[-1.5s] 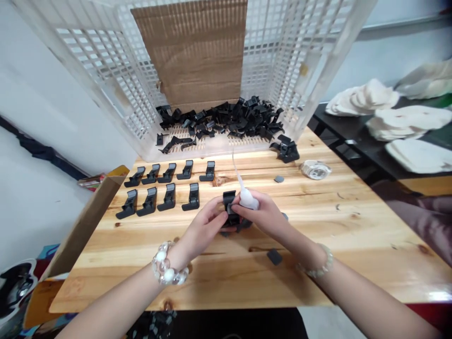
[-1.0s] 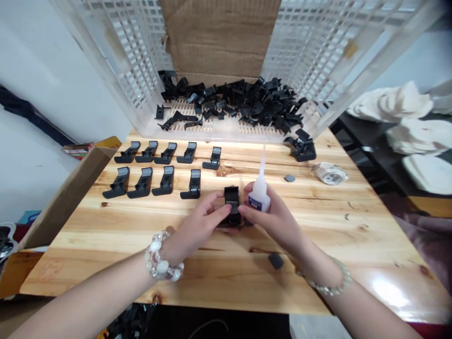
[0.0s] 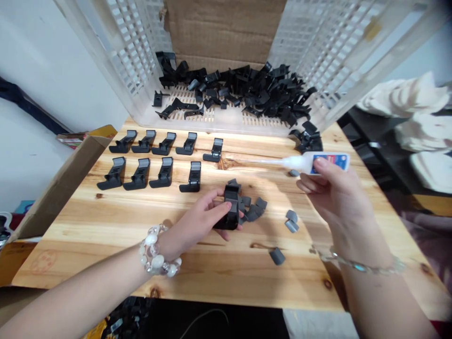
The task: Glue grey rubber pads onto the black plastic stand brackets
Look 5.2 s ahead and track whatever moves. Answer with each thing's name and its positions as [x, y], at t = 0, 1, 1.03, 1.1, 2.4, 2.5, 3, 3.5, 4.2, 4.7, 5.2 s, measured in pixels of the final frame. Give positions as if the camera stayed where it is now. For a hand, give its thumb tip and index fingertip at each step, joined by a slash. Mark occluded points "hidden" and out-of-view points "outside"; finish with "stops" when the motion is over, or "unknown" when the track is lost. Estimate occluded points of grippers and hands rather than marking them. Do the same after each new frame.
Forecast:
white glue bottle with long nozzle: [318, 163] [324, 177] [323, 177] [324, 176] [330, 174] [337, 171] [276, 186] [288, 183] [276, 185] [255, 204] [265, 195]
black plastic stand bracket: [229, 208] [237, 227] [237, 227] [237, 227] [236, 225] [236, 222] [220, 193] [213, 181] [228, 199] [237, 210] [239, 214]
grey rubber pad: [231, 205] [241, 222] [241, 222] [241, 222] [240, 215] [240, 211] [222, 189] [213, 177] [228, 199] [235, 201] [241, 204]
left hand: [235, 202]/[235, 199] [245, 220]/[246, 218] [245, 220]/[245, 217] [245, 220]/[245, 217] [245, 218]/[242, 216] [244, 215]/[241, 212] [225, 187]/[226, 185] [216, 179]/[218, 178] [233, 197]/[233, 192] [242, 211]/[240, 200] [243, 214]/[243, 204]
right hand: [312, 160]/[322, 174] [312, 175]/[325, 168] [312, 176]/[326, 168] [313, 176]/[326, 169] [316, 173]/[334, 165] [321, 166]/[338, 162] [275, 185]/[285, 177] [281, 181]/[288, 177] [272, 177]/[273, 176] [242, 207]/[242, 206] [247, 198]/[251, 198]

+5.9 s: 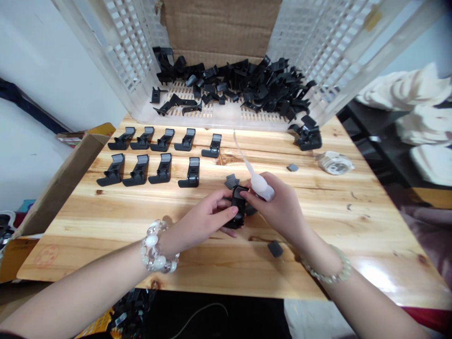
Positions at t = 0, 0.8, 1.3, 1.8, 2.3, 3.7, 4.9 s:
white glue bottle with long nozzle: [261, 187] [261, 186] [286, 171] [296, 166] [294, 162] [370, 172] [370, 142]
black plastic stand bracket: [237, 208] [238, 208] [229, 197] [93, 211] [92, 213] [87, 218] [87, 218]
grey rubber pad: [239, 197] [240, 197] [232, 184] [97, 195] [100, 199] stops
left hand: [242, 207]/[241, 199] [241, 209]/[241, 201] [233, 196]/[235, 190] [93, 205]/[107, 197] [93, 221]/[86, 204] [105, 244]/[100, 221] [164, 220]/[170, 202]
right hand: [244, 191]/[249, 189] [244, 193]/[251, 192] [261, 176]/[269, 176] [274, 171]/[279, 171] [276, 165]/[280, 165] [343, 171]/[334, 168] [326, 147]/[336, 149]

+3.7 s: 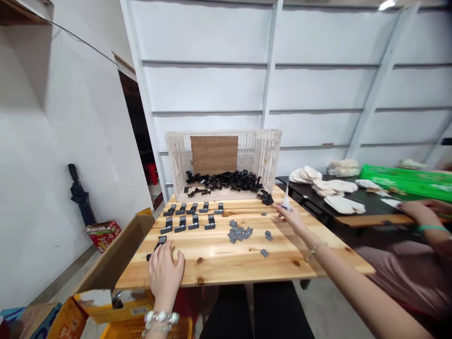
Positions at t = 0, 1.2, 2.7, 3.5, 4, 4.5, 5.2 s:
white glue bottle with long nozzle: [285, 204] [278, 194] [265, 203] [253, 204] [251, 210] [253, 215] [250, 216]
black plastic stand bracket: hidden hidden [232, 209] [245, 222] [242, 226] [233, 224] [231, 219]
left hand: [176, 252]/[171, 243] [208, 230]/[207, 227] [235, 216]/[231, 217] [243, 224]/[243, 223] [241, 213]/[254, 227] [235, 218]/[239, 222] [237, 215]/[236, 218]
right hand: [276, 205]/[275, 206] [266, 198]/[271, 198] [259, 210]/[264, 208] [245, 207]/[248, 211] [242, 218]/[244, 218] [252, 225]/[250, 221] [245, 225]/[245, 222]

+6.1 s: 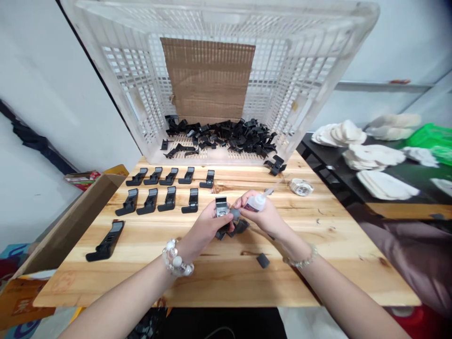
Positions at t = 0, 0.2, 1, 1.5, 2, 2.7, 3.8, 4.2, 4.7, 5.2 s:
white glue bottle with long nozzle: [256, 202] [259, 200] [254, 198] [251, 199] [243, 205] [283, 175] [279, 185] [279, 185] [281, 185] [276, 176]
black plastic stand bracket: [222, 215] [219, 212] [223, 212] [225, 215] [226, 217] [225, 219] [234, 232] [233, 233] [233, 234] [226, 214]
grey rubber pad: [235, 213] [232, 210] [234, 213] [229, 216] [228, 215] [226, 214] [236, 224] [236, 225] [235, 225] [227, 211]
left hand: [237, 213]/[230, 207] [234, 210]/[227, 206] [233, 215]/[229, 203] [238, 225]/[235, 213] [237, 219]/[237, 215] [234, 217]/[238, 220] [241, 233]/[246, 228] [241, 233]/[245, 228] [243, 232]/[246, 229] [235, 212]/[238, 215]
right hand: [236, 210]/[243, 205] [238, 207]/[245, 202] [237, 214]/[242, 205] [233, 216]/[241, 208] [229, 213]/[236, 203] [280, 174]/[287, 178] [273, 182]/[281, 184] [274, 181]/[282, 182] [274, 181]/[283, 181] [277, 177]/[280, 177]

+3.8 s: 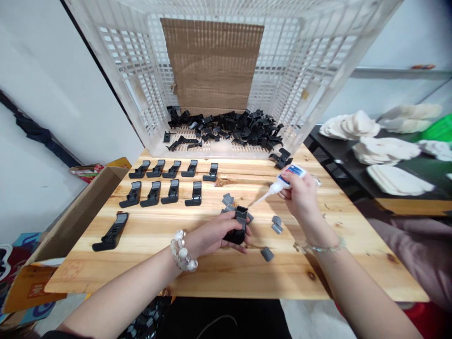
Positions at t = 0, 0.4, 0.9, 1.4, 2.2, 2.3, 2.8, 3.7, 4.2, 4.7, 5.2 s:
white glue bottle with long nozzle: [287, 179] [286, 179] [289, 178] [284, 169] [252, 198] [252, 199] [257, 195] [256, 195] [254, 198] [264, 188] [278, 180]
black plastic stand bracket: [238, 226] [238, 227] [238, 227] [231, 208] [234, 209] [235, 209] [236, 214] [237, 214] [235, 222] [228, 221] [216, 209]
grey rubber pad: [241, 218] [240, 218] [240, 219] [232, 204] [234, 205] [234, 206] [238, 206] [239, 206] [237, 206] [233, 207] [221, 197]
left hand: [246, 226]/[250, 222] [245, 227]/[250, 222] [248, 226]/[250, 223] [240, 206]/[242, 209] [246, 208]/[244, 208] [246, 209]/[244, 209] [245, 213]/[245, 213] [243, 214]/[247, 213] [240, 208]/[240, 210] [235, 205]/[234, 208] [230, 196]/[226, 198]
right hand: [281, 175]/[289, 177] [281, 174]/[290, 176] [281, 175]/[291, 174] [285, 170]/[287, 170] [236, 208]/[241, 205] [236, 206]/[241, 205] [241, 201]/[245, 201] [239, 203]/[246, 198] [237, 208]/[245, 203] [246, 193]/[253, 195] [262, 181]/[270, 184]

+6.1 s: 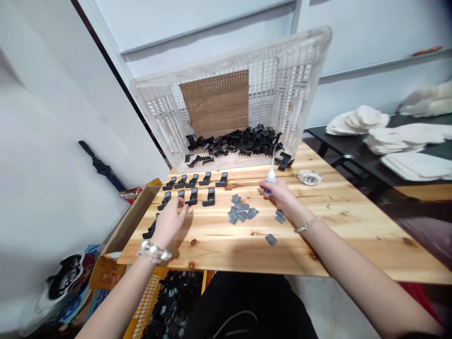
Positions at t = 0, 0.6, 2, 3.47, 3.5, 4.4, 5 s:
white glue bottle with long nozzle: [270, 182] [257, 187] [276, 173] [277, 174] [276, 175] [254, 192] [255, 189]
black plastic stand bracket: [190, 218] [170, 226] stops
black plastic stand bracket: hidden hidden hidden [250, 150] [250, 150] [237, 196] [231, 201]
grey rubber pad: [193, 207] [175, 216] stops
grey rubber pad: hidden hidden [260, 175] [264, 175] [264, 175] [245, 191] [246, 191]
left hand: [188, 205]/[187, 204] [236, 199]/[237, 200] [252, 175]/[256, 175] [252, 146]/[250, 148] [250, 147]/[249, 151] [242, 199]/[240, 192] [237, 195]/[244, 197]
right hand: [257, 183]/[263, 185] [248, 196]/[252, 195] [263, 174]/[267, 172] [265, 174]/[268, 174] [264, 174]/[267, 174] [246, 191]/[246, 190] [247, 189]/[248, 188]

